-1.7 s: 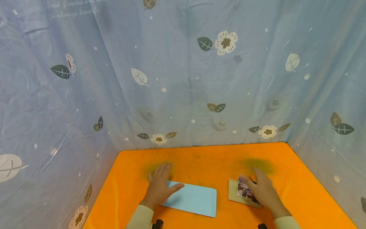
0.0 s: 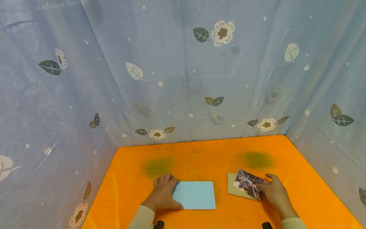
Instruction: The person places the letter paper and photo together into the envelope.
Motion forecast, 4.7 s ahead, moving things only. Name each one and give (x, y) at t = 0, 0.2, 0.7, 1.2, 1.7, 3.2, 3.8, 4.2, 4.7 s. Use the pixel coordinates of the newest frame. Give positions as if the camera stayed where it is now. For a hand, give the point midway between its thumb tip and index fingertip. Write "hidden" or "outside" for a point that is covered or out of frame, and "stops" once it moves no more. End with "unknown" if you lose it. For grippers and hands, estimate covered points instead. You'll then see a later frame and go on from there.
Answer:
glossy photo: (249, 184) (249, 184) (249, 182) (248, 181) (247, 181) (236, 183) (230, 183) (226, 183) (221, 186)
right hand: (263, 180) (264, 180) (263, 178) (262, 178) (261, 177) (249, 180) (241, 180) (237, 180) (233, 182)

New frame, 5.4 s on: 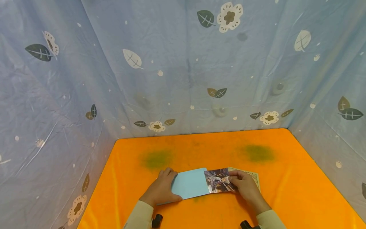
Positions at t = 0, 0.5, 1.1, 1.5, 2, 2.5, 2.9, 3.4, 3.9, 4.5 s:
glossy photo: (218, 181) (218, 182) (215, 182) (213, 182) (212, 183) (211, 183) (210, 183) stops
right hand: (230, 176) (229, 178) (227, 179) (225, 180) (221, 180) (220, 183) (219, 184) (215, 184) (213, 185) (213, 181)

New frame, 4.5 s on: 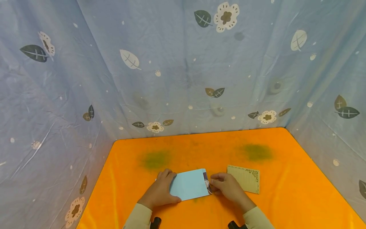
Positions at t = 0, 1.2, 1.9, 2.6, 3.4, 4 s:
right hand: (212, 181) (207, 183) (214, 178) (225, 171) (238, 169) (248, 168)

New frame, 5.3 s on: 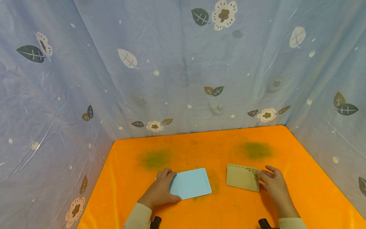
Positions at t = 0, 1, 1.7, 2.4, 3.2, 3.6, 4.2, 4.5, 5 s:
tan letter paper: (243, 177) (234, 178) (230, 179) (227, 182) (230, 181) (232, 177) stops
right hand: (265, 167) (255, 169) (252, 169) (242, 177) (244, 179) (246, 175) stops

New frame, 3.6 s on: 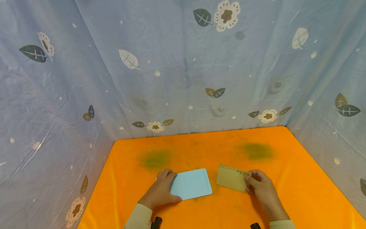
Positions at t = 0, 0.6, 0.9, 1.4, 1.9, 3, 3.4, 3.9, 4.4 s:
tan letter paper: (233, 179) (234, 177) (234, 177) (233, 177) (230, 176) (224, 179) (223, 180) (220, 182) (218, 183)
right hand: (247, 177) (248, 178) (249, 178) (247, 178) (246, 177) (238, 179) (237, 180) (234, 182) (232, 183)

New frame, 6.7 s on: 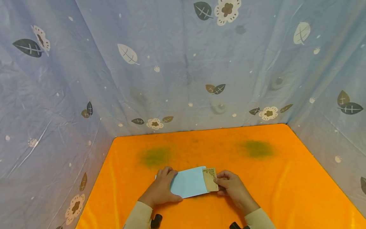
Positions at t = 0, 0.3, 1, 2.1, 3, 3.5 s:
right hand: (216, 179) (214, 180) (216, 180) (210, 180) (205, 181) (206, 181)

